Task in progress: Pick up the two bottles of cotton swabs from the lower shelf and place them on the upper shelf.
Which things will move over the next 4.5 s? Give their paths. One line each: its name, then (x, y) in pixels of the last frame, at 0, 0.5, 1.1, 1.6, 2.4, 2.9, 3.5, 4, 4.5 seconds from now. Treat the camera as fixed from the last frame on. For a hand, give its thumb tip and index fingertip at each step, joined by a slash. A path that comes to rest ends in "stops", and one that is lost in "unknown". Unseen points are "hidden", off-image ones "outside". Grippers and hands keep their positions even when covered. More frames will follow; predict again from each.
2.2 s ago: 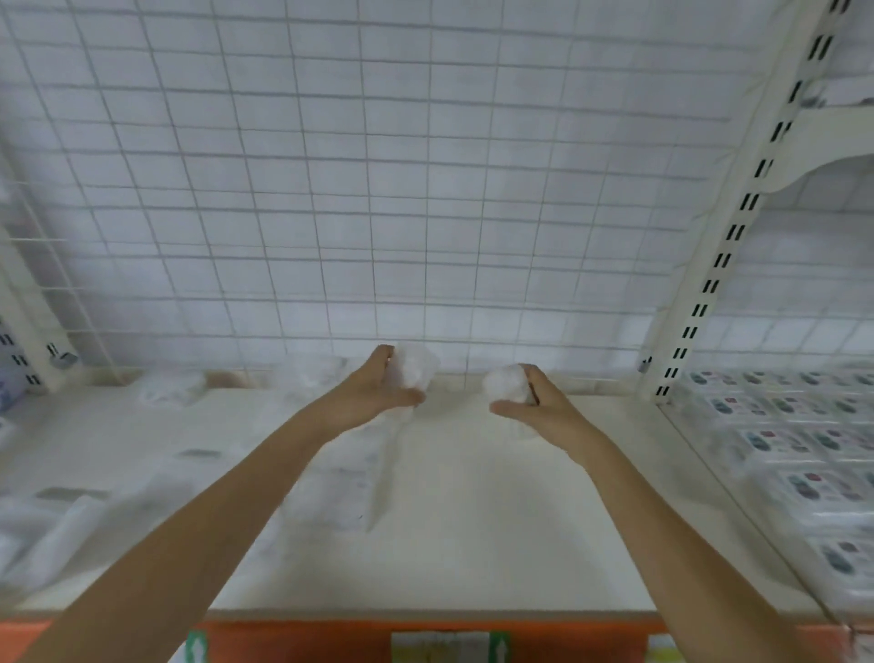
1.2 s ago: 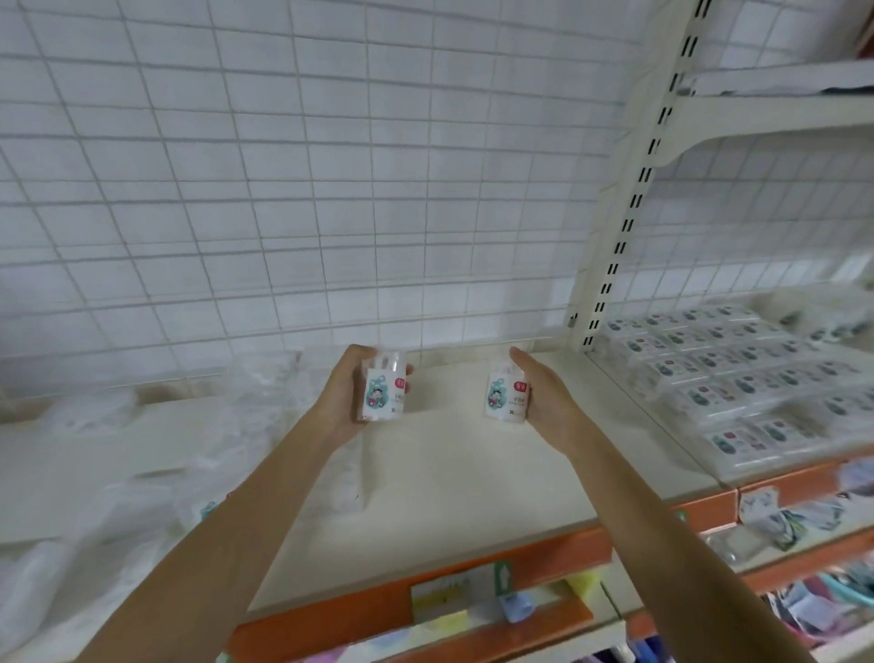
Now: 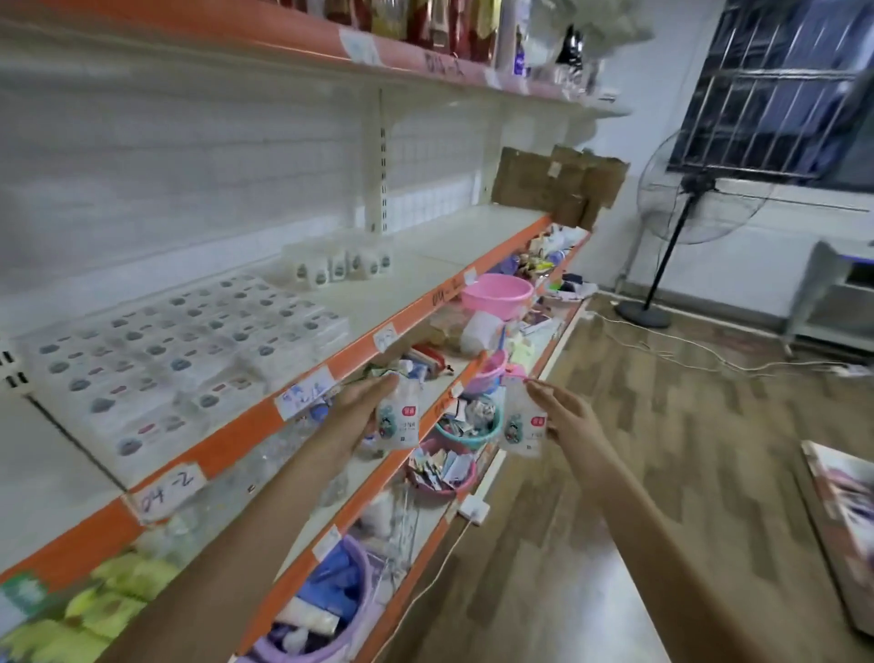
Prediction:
clear cotton swab bottle: (399, 414) (450, 296) (366, 242) (356, 262) (348, 269) (347, 270) (355, 273) (352, 269) (350, 265)
clear cotton swab bottle: (524, 421) (521, 299) (399, 242) (363, 262) (355, 270) (354, 271) (360, 266) (358, 274) (353, 268)
left hand: (403, 375)/(407, 384) (459, 270)/(453, 276) (358, 231)/(347, 227) (358, 252)/(320, 257) (338, 265)/(317, 259) (337, 266)/(316, 258) (370, 240)/(360, 232) (373, 251)/(370, 243) (341, 244)/(336, 233)
right hand: (525, 390)/(514, 390) (519, 278)/(516, 282) (398, 228)/(394, 224) (374, 250)/(353, 241) (357, 257)/(344, 251) (354, 256)/(344, 250) (386, 232)/(376, 229) (386, 241)/(381, 238) (391, 242)/(379, 231)

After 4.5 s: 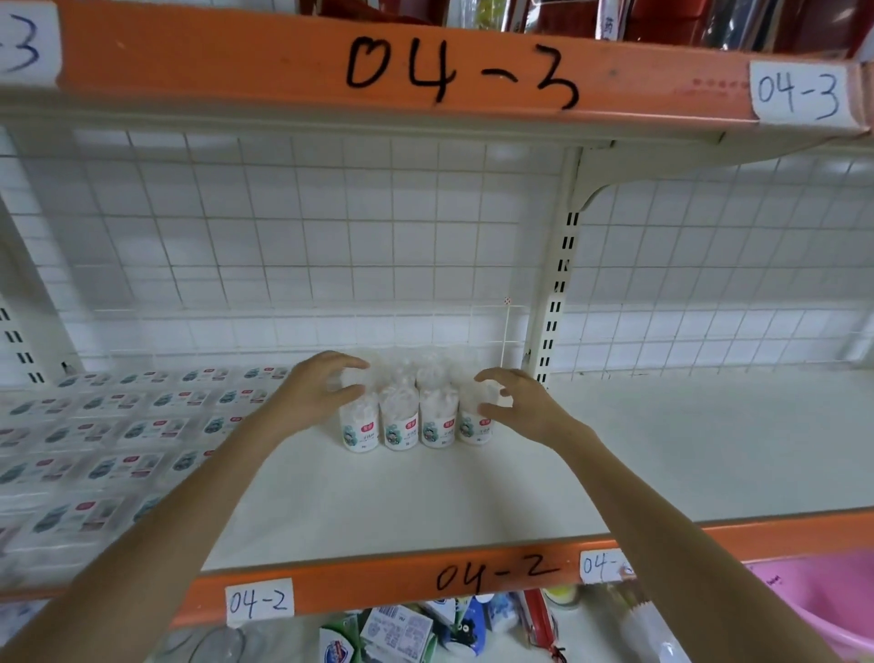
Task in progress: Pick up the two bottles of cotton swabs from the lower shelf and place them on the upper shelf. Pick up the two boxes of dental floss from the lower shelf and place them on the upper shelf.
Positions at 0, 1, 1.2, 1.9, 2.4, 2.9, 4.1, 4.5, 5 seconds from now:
left hand: (363, 386)/(370, 366) (342, 431)/(336, 392) (342, 489)/(338, 455) outside unknown
right hand: (479, 407)/(476, 379) (487, 431)/(493, 398) (497, 510)/(502, 483) outside unknown

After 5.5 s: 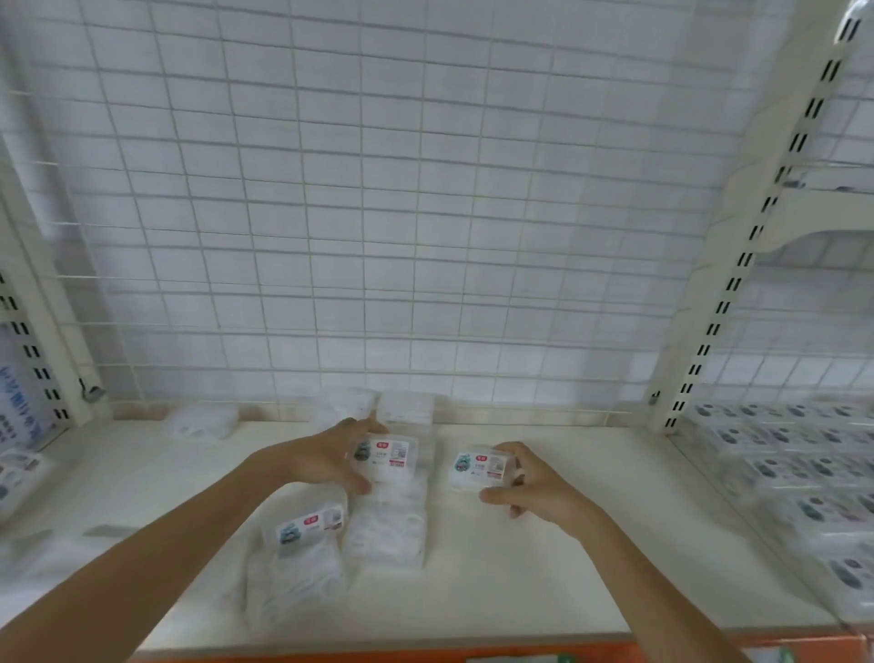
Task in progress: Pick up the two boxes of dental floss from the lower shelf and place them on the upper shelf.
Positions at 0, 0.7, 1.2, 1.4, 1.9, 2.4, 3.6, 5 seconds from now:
clear dental floss box: (384, 455) (475, 485) outside outside outside outside outside outside
clear dental floss box: (481, 468) (659, 533) outside outside outside outside outside outside
left hand: (376, 490)/(390, 435) (468, 518)/(464, 441) outside outside outside outside/(871, 543) outside/(838, 544) outside
right hand: (479, 498)/(489, 458) (654, 575)/(676, 514) outside outside outside outside outside outside

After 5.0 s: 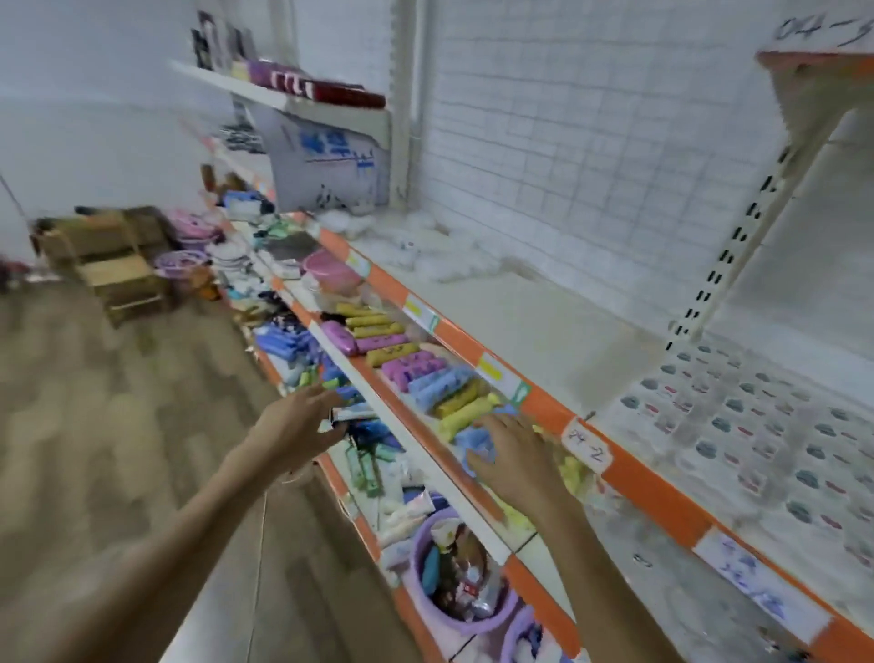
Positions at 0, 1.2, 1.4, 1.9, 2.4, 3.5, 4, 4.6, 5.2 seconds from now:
clear dental floss box: hidden (462, 230) (462, 230) (477, 243) (469, 233) (518, 278) (635, 365) (818, 407) (734, 346)
clear dental floss box: hidden (489, 240) (489, 240) (493, 247) (489, 245) (532, 327) (678, 506) outside (846, 390)
left hand: (344, 422)/(345, 396) (385, 217)/(397, 220) (438, 210)/(445, 206) (462, 245)/(479, 233) (464, 222)/(468, 225) (493, 282)/(523, 261) (600, 370)/(641, 343) (782, 418)/(817, 382) (713, 357)/(729, 325)
right hand: (466, 445)/(475, 416) (451, 245)/(458, 232) (485, 247)/(500, 235) (487, 255)/(504, 245) (499, 235)/(501, 254) (511, 343)/(560, 342) (655, 531)/(735, 554) outside (833, 414)/outside

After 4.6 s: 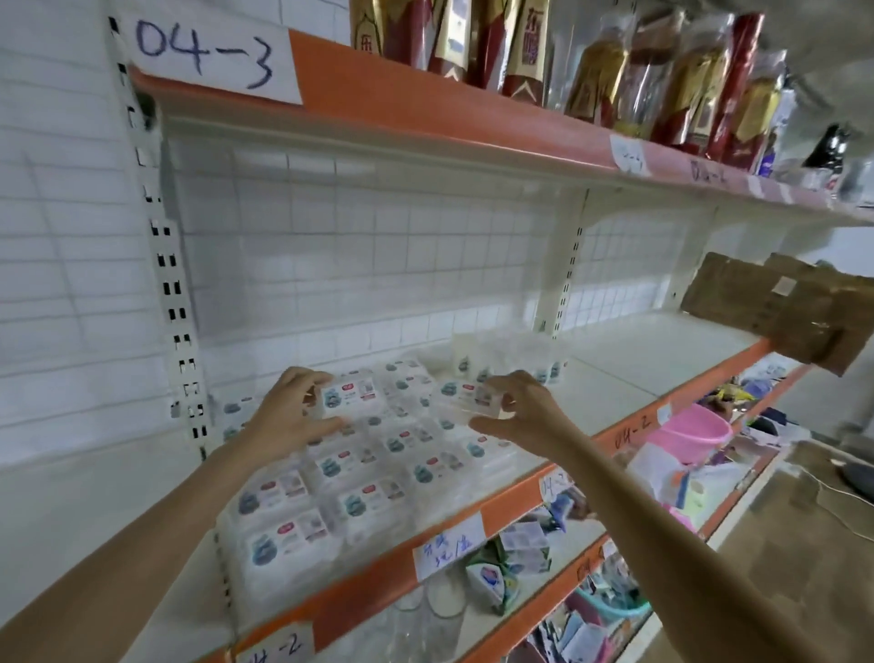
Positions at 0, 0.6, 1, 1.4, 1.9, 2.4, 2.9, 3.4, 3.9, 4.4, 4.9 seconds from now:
clear dental floss box: (350, 394) (248, 392) (242, 395) (238, 392) (246, 387) (240, 396) stops
clear dental floss box: (468, 396) (338, 367) (308, 377) (300, 375) (306, 372) (302, 380) stops
left hand: (347, 423)/(334, 377) (247, 413)/(227, 374) (240, 408)/(220, 384) (243, 399)/(220, 383) (240, 402)/(226, 366) (272, 527)/(252, 510) outside unknown
right hand: (470, 422)/(480, 382) (350, 386)/(349, 355) (324, 389)/(313, 362) (314, 379)/(309, 364) (317, 379)/(319, 351) (459, 444)/(442, 416) outside outside unknown

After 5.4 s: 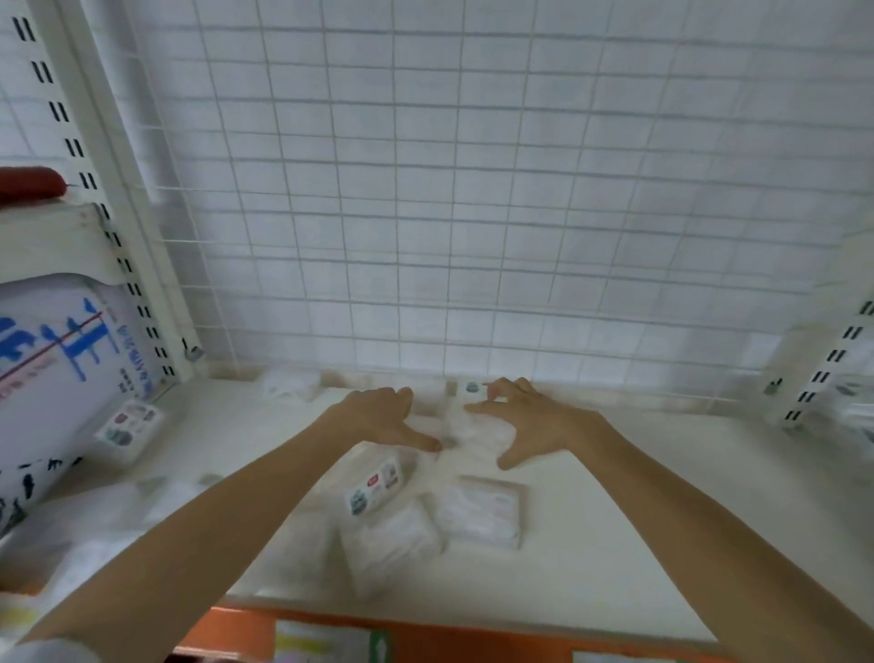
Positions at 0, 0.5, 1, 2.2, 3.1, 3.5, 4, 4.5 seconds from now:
clear dental floss box: (417, 435) (403, 424) (415, 422) (452, 415) outside outside outside outside
clear dental floss box: (483, 429) (496, 420) (526, 426) (662, 447) hidden hidden outside outside
left hand: (442, 449)/(406, 413) (401, 446)/(394, 413) (416, 381)/(404, 411) (437, 452)/(442, 394) outside outside outside outside
right hand: (496, 464)/(463, 401) (496, 428)/(496, 409) (523, 442)/(537, 411) (680, 490)/(684, 425) unknown

